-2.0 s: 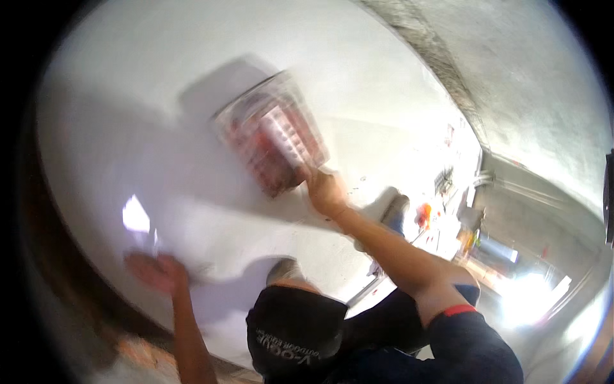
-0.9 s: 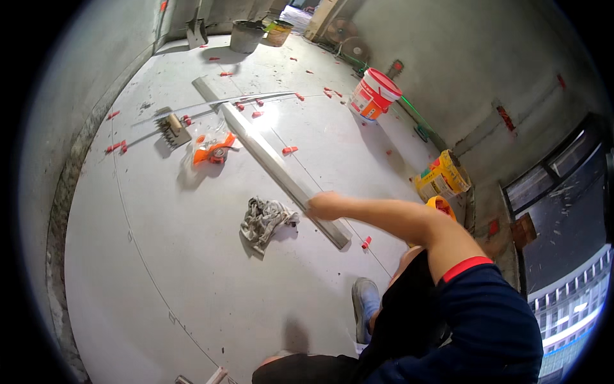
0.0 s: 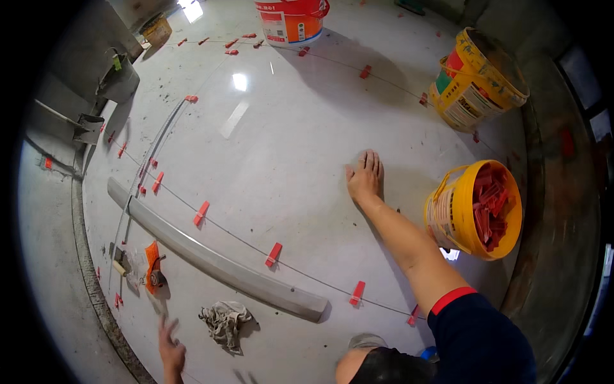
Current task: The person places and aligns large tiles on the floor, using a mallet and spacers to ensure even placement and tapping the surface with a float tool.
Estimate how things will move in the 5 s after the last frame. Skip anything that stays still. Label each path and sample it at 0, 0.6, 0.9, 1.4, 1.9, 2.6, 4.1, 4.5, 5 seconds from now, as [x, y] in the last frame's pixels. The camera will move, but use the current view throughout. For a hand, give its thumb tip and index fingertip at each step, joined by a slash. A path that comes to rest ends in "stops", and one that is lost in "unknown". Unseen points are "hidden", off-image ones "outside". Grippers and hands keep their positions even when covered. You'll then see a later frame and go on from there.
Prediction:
red and white lidded bucket: [292, 17] [292, 17] [292, 17] [292, 8] [358, 3] [420, 20] hidden hidden hidden
left hand: [180, 344]/[177, 323] [247, 157]/[222, 164] [246, 160]/[223, 163] [244, 162]/[220, 165] [245, 162]/[221, 166] [249, 155]/[224, 160] outside [485, 362]/[485, 357] [433, 347]/[445, 340]
right hand: [350, 167]/[367, 153] [356, 171]/[372, 152] [337, 124]/[350, 104] outside [386, 6]/outside [360, 184]/[380, 163] [227, 320]/[217, 314] [219, 336]/[213, 329] [224, 319]/[215, 309]

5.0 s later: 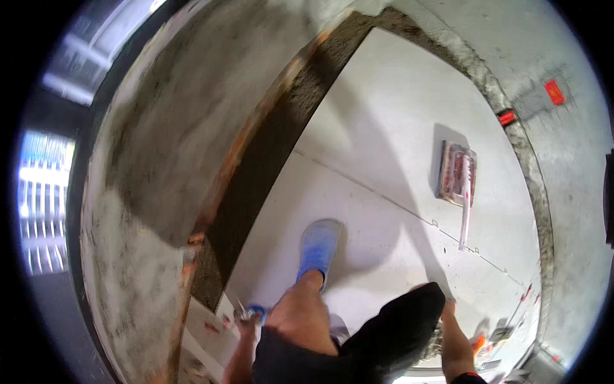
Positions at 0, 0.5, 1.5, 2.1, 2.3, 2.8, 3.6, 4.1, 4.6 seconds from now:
red tapping float with white handle: [459, 175] [459, 175] [456, 178] [457, 175] [456, 173] [459, 174] [521, 147] [508, 140] [535, 182]
blue-based height gauge with ruler: [251, 314] [268, 175] [391, 37] [393, 47] [384, 61] [285, 192] [288, 250] hidden hidden
left hand: [258, 312]/[242, 302] [272, 174]/[260, 169] [396, 47]/[377, 30] [393, 57]/[390, 49] [384, 73]/[379, 67] [286, 213]/[279, 206] [258, 196]/[256, 183] [345, 167]/[350, 145] [352, 169]/[354, 143]
right hand: [439, 300]/[444, 302] [476, 253]/[473, 258] [449, 217]/[449, 228] [455, 213]/[455, 225] [455, 213]/[459, 226] [463, 208]/[461, 220] [512, 184]/[501, 192] [510, 185]/[495, 202] [531, 216]/[517, 227]

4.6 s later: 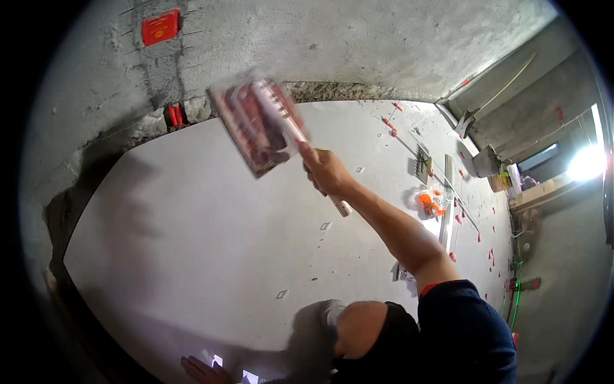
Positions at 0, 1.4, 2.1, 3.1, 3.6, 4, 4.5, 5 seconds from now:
red tapping float with white handle: [261, 125] [317, 129] [182, 111] [159, 189] [169, 240] [183, 302] [186, 325] [185, 331]
left hand: [215, 361]/[189, 356] [214, 318]/[170, 292] [219, 312]/[171, 290] [214, 320]/[173, 289] [213, 372]/[173, 362] [210, 367]/[170, 363] [224, 365]/[185, 369] [226, 365]/[189, 371]
right hand: [307, 148]/[313, 175] [334, 126]/[336, 144] [230, 139]/[244, 163] [228, 201]/[252, 223] [237, 242]/[265, 256] [212, 285]/[241, 288] [206, 307]/[231, 306] [201, 310]/[225, 310]

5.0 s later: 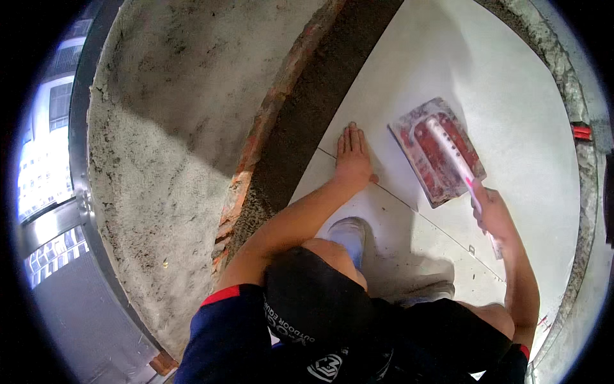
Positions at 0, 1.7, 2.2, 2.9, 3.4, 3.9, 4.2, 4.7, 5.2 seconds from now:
red tapping float with white handle: [438, 152] [589, 252] [503, 178] [482, 187] [549, 220] [549, 250] [585, 291] [579, 301] [574, 296]
left hand: [376, 183]/[359, 134] [317, 147]/[305, 148] [314, 144]/[305, 145] [303, 133]/[289, 134] [453, 192]/[461, 164] [462, 202]/[465, 177] [461, 203]/[464, 177] unknown
right hand: [478, 183]/[476, 210] [562, 310]/[554, 306] [511, 214]/[496, 233] [475, 220]/[462, 236] [542, 246]/[515, 250] [547, 265]/[532, 266] [563, 305]/[549, 300] [560, 309]/[549, 304] [555, 314]/[543, 310]

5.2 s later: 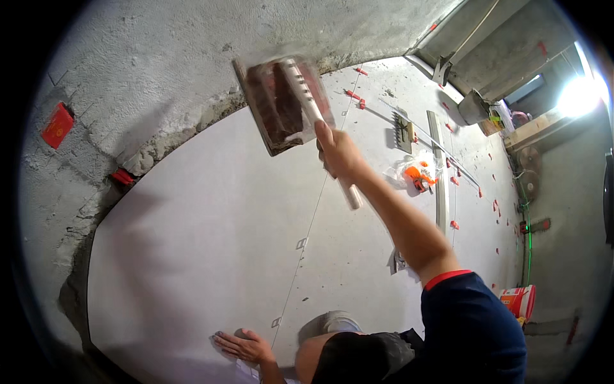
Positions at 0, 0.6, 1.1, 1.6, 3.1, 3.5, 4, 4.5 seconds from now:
red tapping float with white handle: [286, 104] [303, 128] [303, 99] [319, 72] [294, 123] [242, 163] [219, 241] [161, 243]
right hand: [318, 133]/[321, 158] [316, 163]/[318, 186] [312, 133]/[311, 154] [324, 103]/[319, 123] [328, 151]/[331, 174] [286, 163]/[303, 186] [241, 246]/[259, 245] [240, 268]/[264, 271]

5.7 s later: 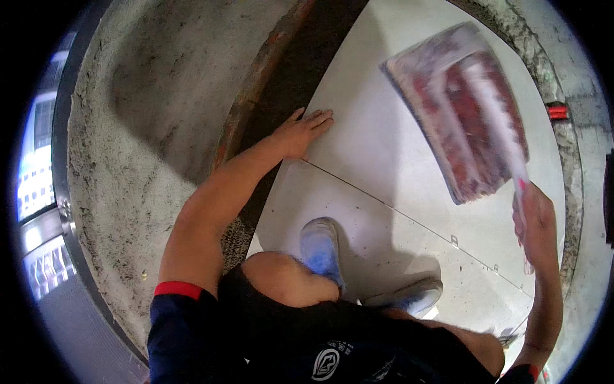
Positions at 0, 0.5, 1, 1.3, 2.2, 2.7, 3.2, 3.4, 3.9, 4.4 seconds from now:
red tapping float with white handle: [462, 113] [404, 121] [396, 147] [410, 117] [386, 117] [413, 127] hidden [552, 124] [489, 116] [558, 160]
left hand: [302, 159]/[330, 120] [301, 155]/[331, 116] [299, 152]/[323, 118] [288, 165]/[301, 144] [292, 176]/[299, 151] [293, 152]/[290, 140] [279, 159]/[278, 154] [281, 157]/[279, 154] [336, 104]/[327, 79] [438, 155]/[421, 123]
right hand: [524, 190]/[513, 213] [456, 155]/[460, 186] [421, 174]/[430, 189] [454, 149]/[451, 182] [417, 151]/[424, 171] [442, 152]/[439, 181] [599, 198]/[578, 190] [536, 152]/[524, 157] [511, 132]/[499, 152] [554, 188]/[537, 191]

